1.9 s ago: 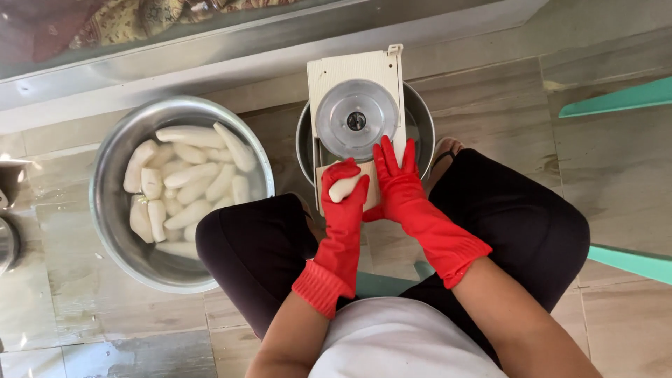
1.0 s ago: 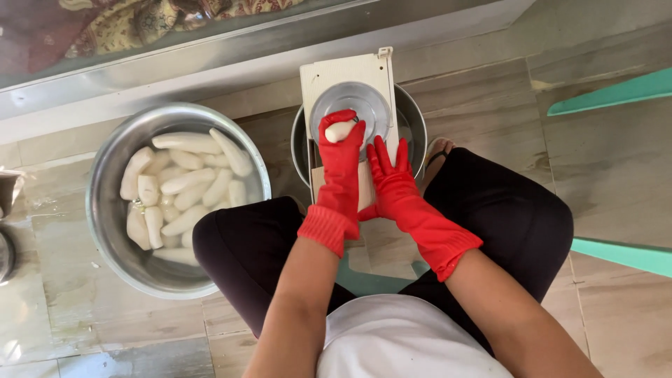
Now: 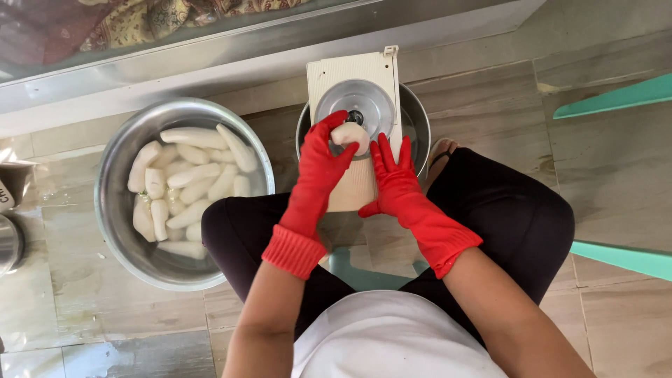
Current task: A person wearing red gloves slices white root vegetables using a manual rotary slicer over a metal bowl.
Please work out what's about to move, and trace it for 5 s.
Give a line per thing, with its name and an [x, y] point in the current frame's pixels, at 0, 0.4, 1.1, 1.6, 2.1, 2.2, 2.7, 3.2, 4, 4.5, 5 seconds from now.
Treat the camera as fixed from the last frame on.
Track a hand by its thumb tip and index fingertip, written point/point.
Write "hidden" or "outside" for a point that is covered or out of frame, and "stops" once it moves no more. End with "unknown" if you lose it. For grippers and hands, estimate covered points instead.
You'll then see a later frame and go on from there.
peeled white root vegetable: [350, 136] [358, 138] [353, 157] [352, 189] [349, 178] [349, 188] [351, 181] [352, 156] [351, 173] [349, 185] [352, 165]
left hand: [359, 146]/[340, 119] [357, 147]/[356, 124] [370, 161]/[350, 142] [368, 184]/[361, 173] [366, 174]/[357, 163] [365, 181]/[360, 174] [368, 176]/[361, 165] [367, 153]/[359, 140] [367, 167]/[360, 156] [363, 177]/[358, 170] [366, 160]/[360, 150]
right hand: [359, 214]/[374, 146] [360, 215]/[374, 146] [359, 214]/[374, 146] [367, 192]/[372, 143] [359, 211]/[374, 144] [360, 212]/[374, 144] [360, 208]/[374, 144] [361, 215]/[375, 146] [369, 212]/[373, 146] stops

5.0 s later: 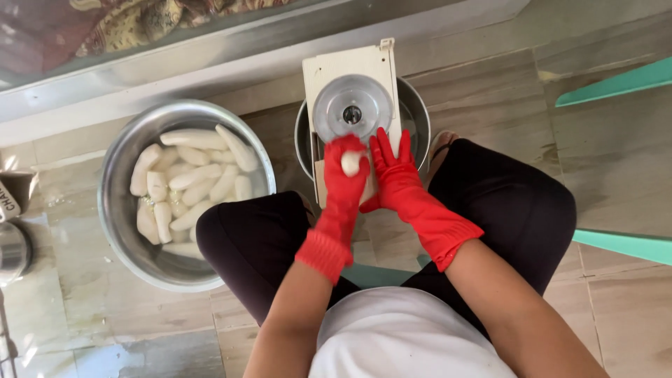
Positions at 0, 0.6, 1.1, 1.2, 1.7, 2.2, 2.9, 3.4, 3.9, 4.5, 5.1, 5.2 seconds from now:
peeled white root vegetable: [351, 163] [352, 157] [351, 128] [353, 152] [352, 128] [353, 119] [355, 126] [355, 124] [358, 141] [355, 137] [351, 136] [351, 117]
left hand: [365, 157]/[359, 147] [366, 153]/[357, 141] [365, 125]/[362, 117] [367, 149]/[359, 137] [366, 129]/[363, 119] [364, 117]/[363, 109] [366, 126]/[364, 116] [369, 126]/[365, 117] [375, 137]/[367, 130] [371, 135]/[364, 124] [364, 135]/[360, 123] [362, 117]/[360, 107]

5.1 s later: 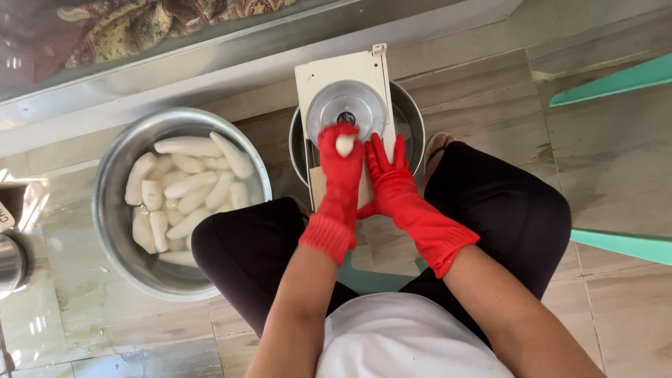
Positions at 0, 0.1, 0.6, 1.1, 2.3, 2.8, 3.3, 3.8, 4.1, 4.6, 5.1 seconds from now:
peeled white root vegetable: [344, 145] [344, 125] [349, 148] [348, 171] [344, 177] [346, 155] [350, 123] [348, 138] [349, 161] [350, 118] [352, 138]
left hand: [357, 143]/[353, 132] [354, 125]/[352, 115] [366, 144]/[359, 137] [360, 165]/[355, 156] [356, 173]/[353, 163] [358, 153]/[355, 143] [363, 128]/[346, 92] [362, 146]/[363, 123] [365, 158]/[357, 146] [367, 116]/[359, 108] [367, 136]/[361, 128]

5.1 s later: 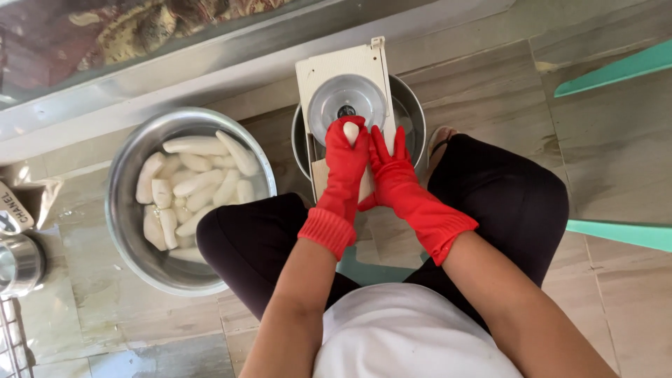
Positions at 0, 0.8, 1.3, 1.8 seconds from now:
peeled white root vegetable: [351, 131] [346, 172] [346, 155] [345, 126]
left hand: [366, 130]/[359, 121] [361, 166]/[354, 158] [362, 152]/[350, 143] [358, 122]/[352, 114]

